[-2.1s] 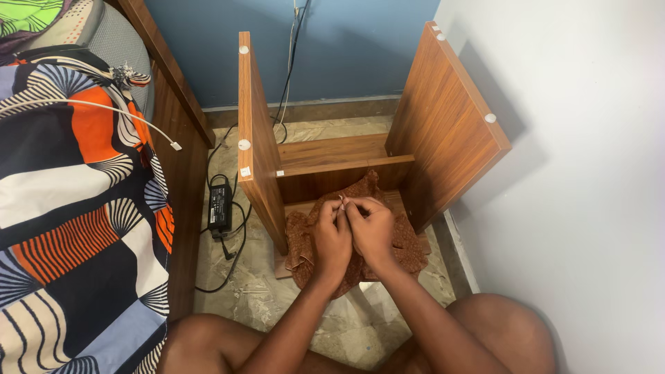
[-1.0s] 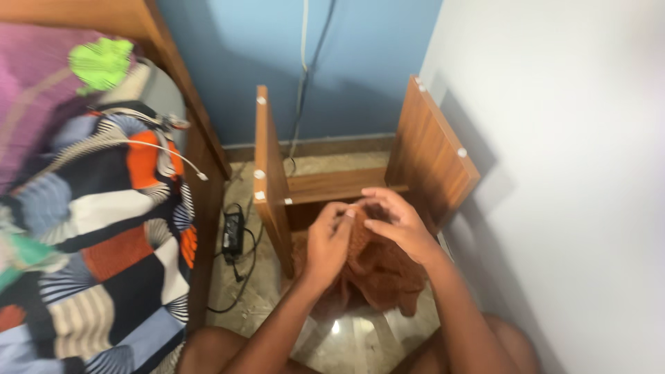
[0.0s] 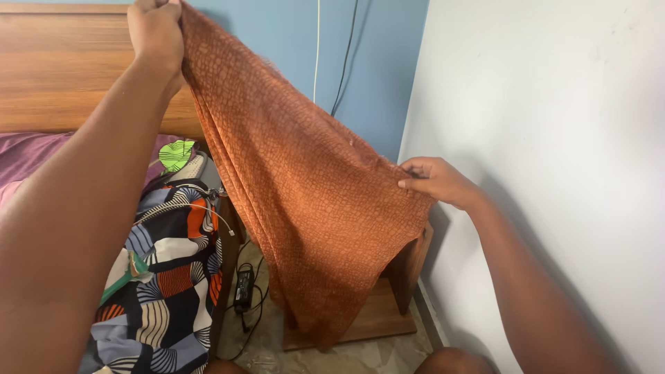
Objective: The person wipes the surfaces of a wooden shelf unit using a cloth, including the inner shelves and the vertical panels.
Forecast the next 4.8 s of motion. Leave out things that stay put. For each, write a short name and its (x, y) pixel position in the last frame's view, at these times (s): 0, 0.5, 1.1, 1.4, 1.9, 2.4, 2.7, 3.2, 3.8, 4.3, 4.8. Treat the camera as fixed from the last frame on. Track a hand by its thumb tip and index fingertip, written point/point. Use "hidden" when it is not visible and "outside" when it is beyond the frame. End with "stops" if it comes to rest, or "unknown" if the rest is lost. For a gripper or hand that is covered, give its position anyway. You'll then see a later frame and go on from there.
rust-orange patterned cloth: (306, 192) (252, 184) (256, 182) (261, 185) (302, 171) (326, 202) (328, 208) (334, 243) (320, 230) (322, 231) (319, 240)
left hand: (182, 8)/(182, 14) (143, 5)/(145, 5) outside/(189, 11) (179, 4)/(186, 17) (151, 63)/(153, 70) (204, 138)/(208, 141) (203, 143)/(207, 146) (258, 138)/(263, 144) (192, 153)/(193, 159) (186, 163)/(189, 169) (187, 157)/(192, 164)
right hand: (401, 184)/(396, 179) (391, 217)/(387, 215) (322, 225)/(323, 225) (311, 227)/(309, 232) (437, 99)/(442, 97) (459, 125)/(464, 132) (451, 137)/(455, 142) (415, 148)/(417, 150) (423, 156)/(428, 155) (419, 164)/(421, 160) (415, 166)/(409, 161)

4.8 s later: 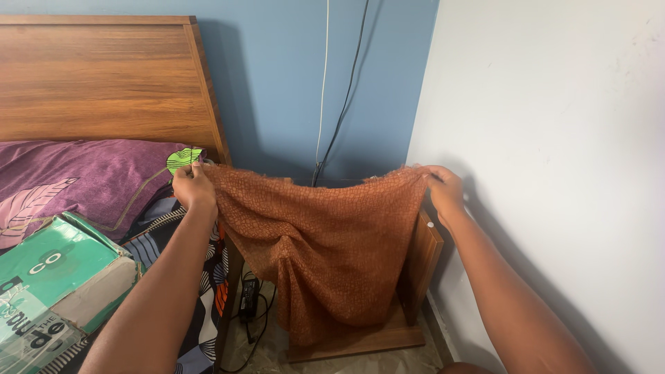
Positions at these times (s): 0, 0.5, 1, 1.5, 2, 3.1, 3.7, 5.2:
rust-orange patterned cloth: (327, 247) (331, 247) (353, 248) (356, 240) (372, 240) (349, 216) (367, 204) (365, 228)
left hand: (195, 163)/(200, 169) (208, 155)/(210, 162) (289, 130)/(291, 137) (335, 129)/(335, 138) (369, 133)/(369, 141) (305, 128)/(310, 132) (283, 126)/(288, 129) (320, 224)/(314, 201)
right hand: (423, 174)/(418, 169) (431, 162)/(432, 167) (433, 135)/(429, 141) (386, 129)/(387, 132) (386, 127)/(369, 135) (419, 198)/(416, 196) (433, 130)/(427, 126) (425, 190)/(421, 176)

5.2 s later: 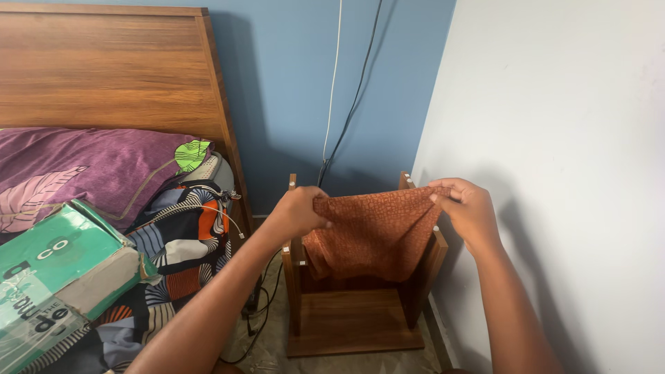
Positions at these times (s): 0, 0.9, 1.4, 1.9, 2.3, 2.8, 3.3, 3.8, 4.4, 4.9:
rust-orange patterned cloth: (369, 234) (374, 237) (372, 237) (369, 251) (360, 256) (358, 263) (353, 274) (346, 265) (340, 260) (327, 263)
left hand: (324, 227)/(320, 203) (313, 177)/(329, 188) (322, 188)/(311, 199) (352, 225)/(345, 198) (349, 254)/(342, 233) (351, 258)/(343, 245) (348, 269)/(341, 254) (342, 275)/(333, 246) (340, 273)/(331, 250) (334, 301)/(329, 278)
right hand: (432, 199)/(428, 184) (445, 177)/(442, 174) (433, 181)/(434, 179) (385, 218)/(387, 203) (369, 254)/(373, 235) (363, 253)/(370, 244) (354, 258)/(365, 254) (350, 257)/(355, 253) (347, 252)/(355, 250) (339, 256)/(333, 246)

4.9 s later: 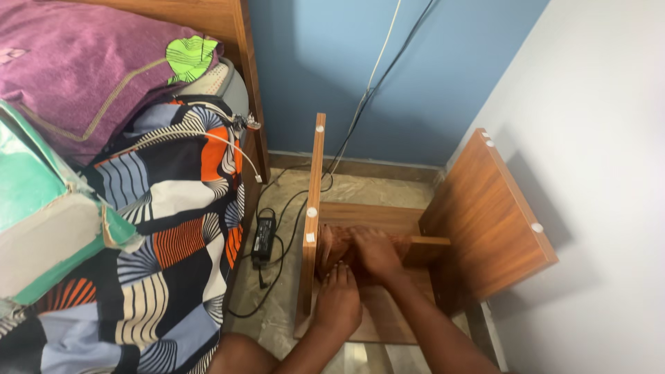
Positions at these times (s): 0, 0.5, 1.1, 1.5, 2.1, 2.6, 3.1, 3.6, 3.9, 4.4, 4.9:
rust-orange patterned cloth: (343, 247) (394, 256) (361, 260) (405, 270) (378, 281) (392, 280) (396, 277) (350, 297) (358, 295) (367, 290) (377, 289)
wooden shelf unit: (384, 249) (384, 249) (384, 249) (384, 249) (382, 254) (388, 254) (395, 254) (412, 273) stops
left hand: (349, 297)/(344, 267) (360, 301)/(347, 270) (346, 293)/(343, 272) (375, 238)/(359, 223) (353, 227)/(346, 238) (352, 226)/(341, 236) (335, 223)/(328, 241) (340, 242)/(329, 223) (350, 247)/(338, 231) (350, 246)/(334, 231) (353, 253)/(337, 240)
right hand: (359, 239)/(352, 226) (416, 215)/(410, 209) (348, 235)/(348, 221) (406, 227)/(409, 233) (379, 238)/(380, 241) (390, 232)/(393, 238) (397, 231)/(392, 240) (334, 252)/(340, 246) (349, 262)/(345, 245) (365, 262)/(363, 240) (386, 259)/(383, 243)

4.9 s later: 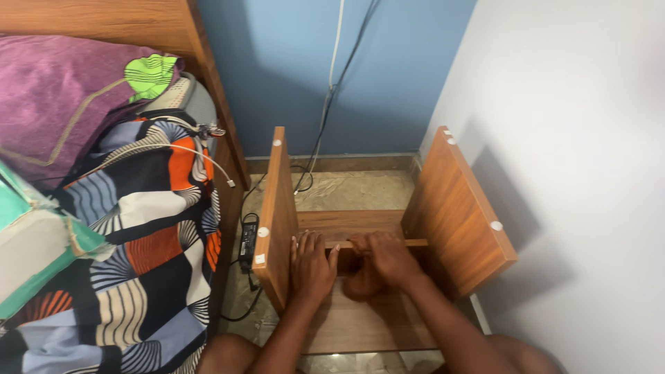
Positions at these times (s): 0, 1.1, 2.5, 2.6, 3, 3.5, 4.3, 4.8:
rust-orange patterned cloth: (363, 278) (382, 274) hidden hidden (379, 300) (343, 286) (360, 289) (327, 287)
left hand: (336, 245)/(320, 234) (332, 272)/(320, 261) (338, 254)/(322, 234) (343, 264)/(335, 243) (337, 190)/(323, 155) (364, 224)/(352, 213) (347, 212)/(340, 206) (342, 207)/(330, 208)
right hand: (370, 249)/(367, 233) (381, 274)/(382, 267) (306, 271)/(311, 258) (321, 279)/(322, 256) (370, 262)/(373, 260) (333, 272)/(335, 257) (350, 253)/(356, 257) (320, 257)/(325, 253)

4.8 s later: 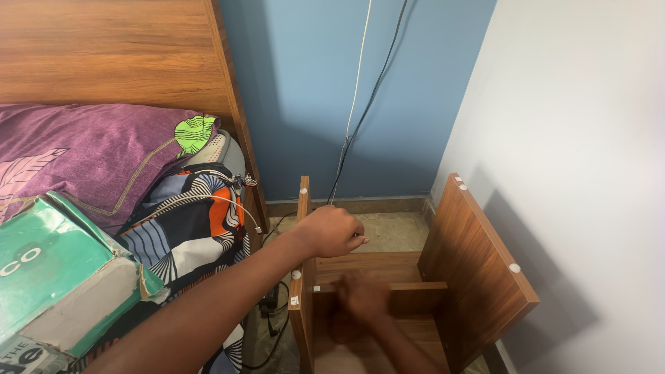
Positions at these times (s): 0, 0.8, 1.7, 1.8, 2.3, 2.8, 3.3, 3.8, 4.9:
rust-orange patterned cloth: (348, 317) (343, 315) (339, 305) (354, 305) (343, 296) (367, 285) (348, 290) (364, 291) (330, 293)
left hand: (365, 240)/(353, 241) (358, 230)/(347, 231) (354, 227)/(343, 228) (355, 227)/(344, 228) (355, 220)/(346, 221) (344, 218)/(333, 218) (346, 219)/(337, 220) (347, 223)/(338, 224) (349, 225)/(339, 224)
right hand: (341, 286)/(346, 283) (350, 304)/(342, 285) (344, 293)/(344, 282) (365, 283)/(368, 278) (344, 282)/(345, 274) (380, 258)/(383, 267) (351, 268)/(356, 273) (364, 261)/(373, 268) (338, 285)/(331, 267)

